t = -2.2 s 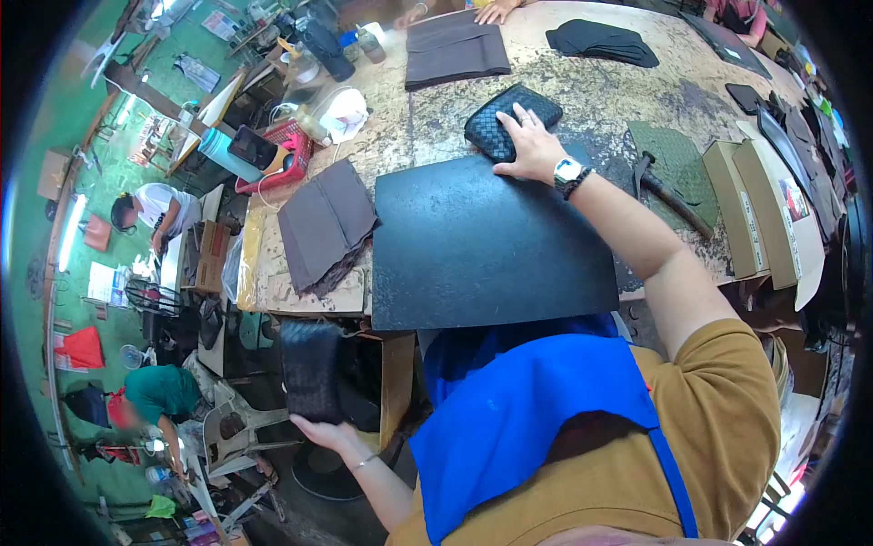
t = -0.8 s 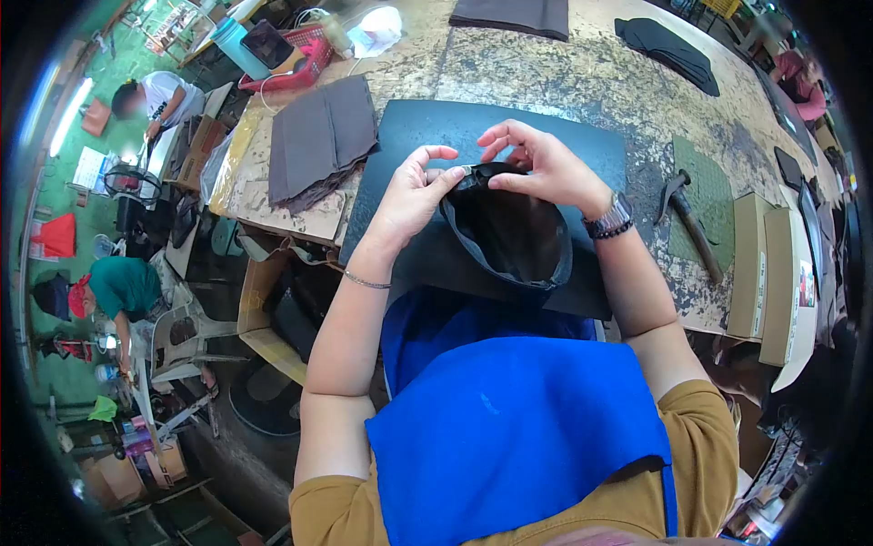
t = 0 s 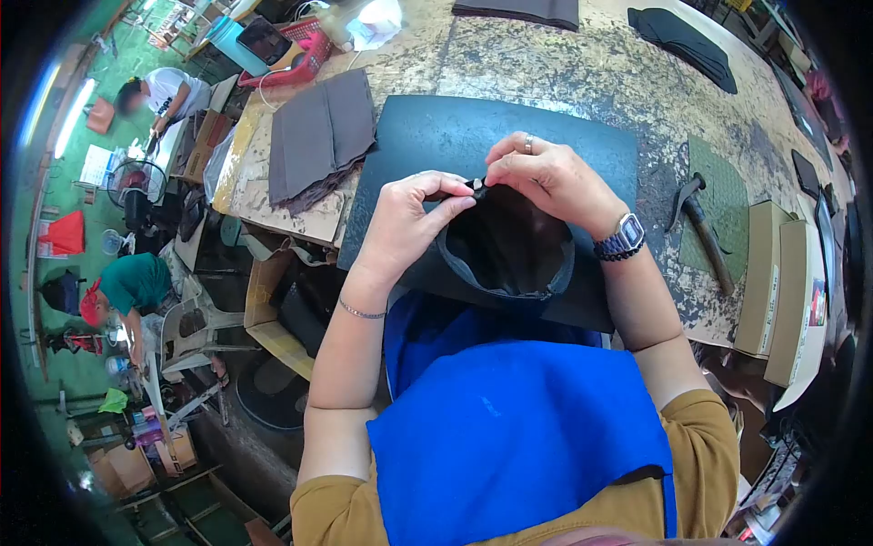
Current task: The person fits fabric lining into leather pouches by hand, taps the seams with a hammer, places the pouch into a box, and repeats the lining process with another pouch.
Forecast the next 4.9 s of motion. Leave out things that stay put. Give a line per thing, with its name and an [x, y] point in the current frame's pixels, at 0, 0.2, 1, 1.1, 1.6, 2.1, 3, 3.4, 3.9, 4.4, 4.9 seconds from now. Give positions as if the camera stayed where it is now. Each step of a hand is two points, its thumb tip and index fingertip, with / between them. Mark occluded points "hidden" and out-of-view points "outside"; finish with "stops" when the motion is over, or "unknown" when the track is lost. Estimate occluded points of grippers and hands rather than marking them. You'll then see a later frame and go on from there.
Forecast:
black woven leather pouch: [506, 242] [507, 248] [504, 252] [503, 251] [502, 254] [500, 262] [499, 292] [454, 231] [441, 218] [437, 217] [446, 235]
left hand: [463, 203]/[463, 196] [465, 208]/[467, 194] [476, 206]/[462, 187] [477, 207]/[463, 188] [462, 200]/[458, 181] [479, 210]/[473, 187] [474, 240]/[461, 189] [468, 289]/[463, 259] [455, 279]/[451, 252] [452, 283]/[453, 263] [438, 281]/[433, 258]
right hand: [502, 184]/[497, 178] [499, 193]/[493, 187] [495, 204]/[498, 185] [495, 203]/[499, 185] [495, 202]/[499, 180] [500, 205]/[504, 184] [501, 227]/[499, 220] [533, 302]/[524, 286] [486, 294]/[497, 261] [478, 280]/[471, 274] [474, 287]/[479, 283]

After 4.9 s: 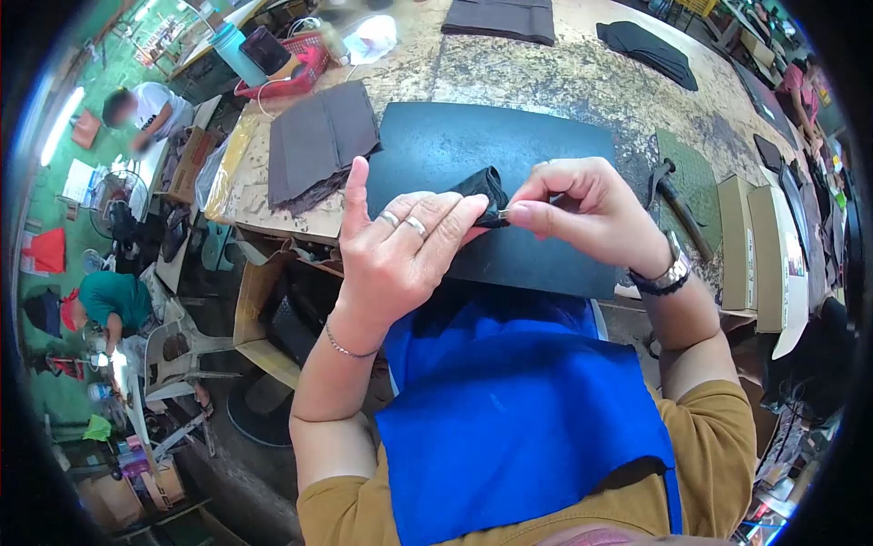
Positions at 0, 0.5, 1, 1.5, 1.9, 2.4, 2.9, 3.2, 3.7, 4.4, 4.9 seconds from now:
black woven leather pouch: [471, 198] [513, 215] [465, 205] [455, 191] [471, 180] [470, 180] [472, 180] [468, 179] [481, 203] stops
brown fabric lining: [323, 143] [323, 143] [323, 143] [323, 143] [323, 143] [323, 143] [323, 143] [323, 143] [319, 138] [383, 61] [451, 96]
left hand: [476, 224]/[475, 198] [438, 139]/[452, 124] [418, 155]/[419, 135] [407, 141]/[398, 120] [542, 532]/[608, 506] [494, 524]/[558, 497] [429, 526]/[501, 500] [349, 496]/[418, 475] [325, 168]/[317, 157] [391, 149]/[362, 123] [441, 114]/[437, 110]
right hand: [514, 216]/[514, 219] [446, 124]/[462, 111] [445, 153]/[436, 144] [458, 157]/[447, 133] [487, 154]/[486, 132] [487, 152]/[485, 133] [487, 150]/[487, 131] [488, 140]/[485, 114] [380, 136]/[368, 135] [397, 65]/[421, 68] [455, 133]/[458, 101]

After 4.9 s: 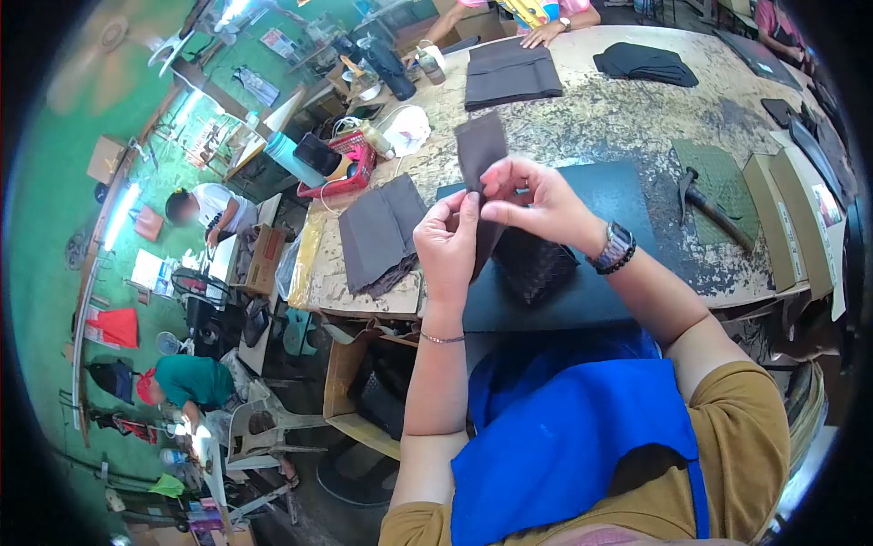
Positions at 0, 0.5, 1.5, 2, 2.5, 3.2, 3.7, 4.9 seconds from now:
black woven leather pouch: [535, 259] [535, 259] [535, 259] [535, 259] [535, 259] [535, 259] [531, 234] [534, 277]
brown fabric lining: [483, 177] [521, 217] [507, 242] [528, 241] [525, 232] [563, 131] [564, 127] [519, 252]
left hand: [476, 197]/[473, 194] [489, 187]/[489, 178] [481, 221]/[486, 224] [504, 215]/[477, 206] [505, 212]/[498, 215] [515, 149]/[497, 130] [488, 216]/[468, 180] [518, 268]/[503, 258]
right hand: [488, 212]/[486, 185] [527, 196]/[518, 172] [519, 216]/[515, 203] [523, 211]/[530, 202] [527, 217]/[536, 209] [626, 124]/[573, 117] [576, 111]/[562, 96] [536, 287]/[538, 281]

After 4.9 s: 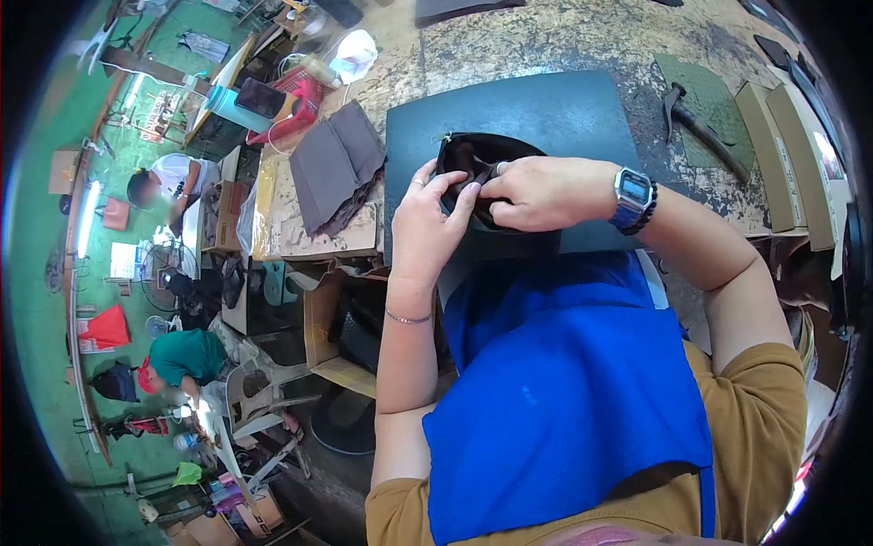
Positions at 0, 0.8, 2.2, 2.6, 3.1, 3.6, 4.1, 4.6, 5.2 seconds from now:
black woven leather pouch: [498, 198] [509, 199] [513, 219] [514, 220] [514, 221] [516, 220] [517, 222] [494, 185] [509, 205]
brown fabric lining: [475, 171] [504, 196] [505, 215] [505, 217] [507, 218] [509, 217] [514, 218] [497, 192] [498, 197]
left hand: [476, 189]/[458, 179] [463, 181]/[454, 177] [469, 188]/[464, 194] [469, 187]/[463, 197] [471, 189]/[464, 198] [469, 187]/[460, 197] [467, 163]/[450, 155] [452, 173]/[443, 147] [480, 190]/[455, 156]
right hand: [498, 210]/[502, 203] [491, 149]/[491, 139] [496, 172]/[501, 167] [495, 175]/[503, 169] [493, 171]/[501, 153] [495, 172]/[499, 153] [496, 154]/[498, 141] [527, 216]/[539, 220] [504, 164]/[477, 135]

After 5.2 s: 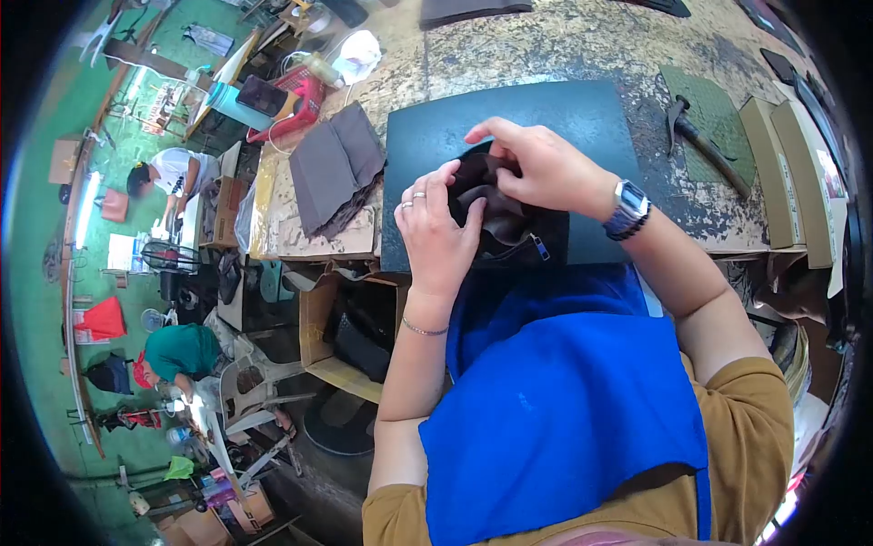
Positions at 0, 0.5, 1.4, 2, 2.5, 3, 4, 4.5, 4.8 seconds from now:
brown fabric lining: [496, 209] [506, 208] [507, 204] [507, 210] [506, 212] [507, 217] stops
left hand: [479, 200]/[455, 165] [487, 195]/[473, 180] [474, 179]/[467, 176] [474, 177]/[467, 181] [468, 176]/[461, 183] [466, 179]/[461, 185] [469, 182]/[465, 173] stops
right hand: [504, 176]/[478, 146] [514, 190]/[498, 172] [511, 169]/[515, 163] [505, 167]/[512, 164] [500, 167]/[510, 163] [499, 172]/[506, 169] [495, 178]/[502, 175] [503, 169]/[513, 166] [503, 169]/[506, 162]

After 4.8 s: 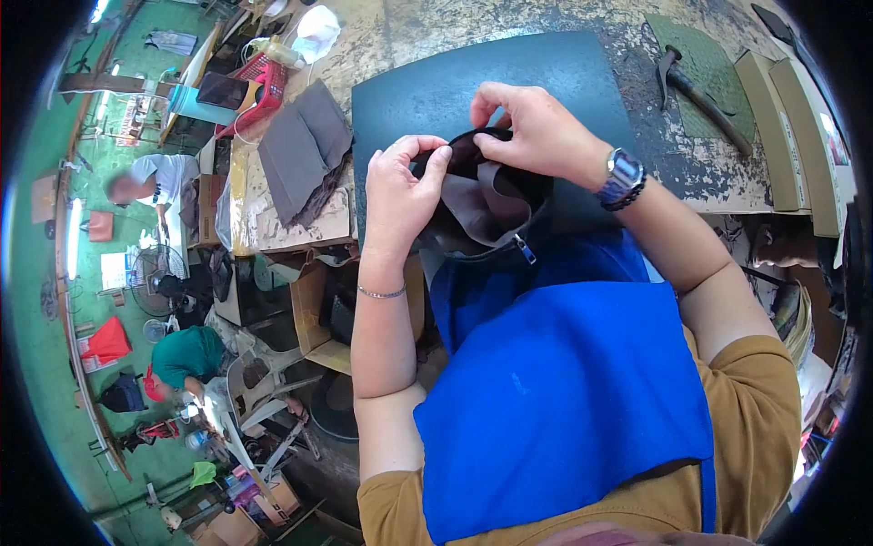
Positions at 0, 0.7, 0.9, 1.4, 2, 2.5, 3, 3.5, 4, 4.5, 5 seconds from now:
black woven leather pouch: [484, 202] [484, 192] [484, 193] [486, 187] [494, 186] [500, 182] [508, 182] [504, 178] [506, 179] [479, 189] [433, 181]
brown fabric lining: [484, 197] [476, 183] [478, 183] [478, 176] [485, 180] [489, 176] [499, 174] [493, 172] [496, 170] [478, 182] [433, 174]
left hand: [445, 151]/[439, 149] [441, 140]/[428, 138] [448, 144]/[437, 143] [445, 130]/[445, 130] [456, 138]/[453, 134] [458, 133]/[455, 132] [458, 135]/[454, 137] [449, 124]/[448, 129] [460, 127]/[458, 132] [420, 176]/[414, 162] [407, 162]/[408, 162]
right hand: [475, 137]/[478, 128] [464, 132]/[457, 111] [461, 129]/[453, 112] [464, 117]/[453, 109] [461, 121]/[465, 112] [473, 126]/[461, 109] [472, 120]/[457, 104] [473, 117]/[466, 104] [476, 114]/[470, 107] [476, 122]/[479, 116] [469, 133]/[476, 132]

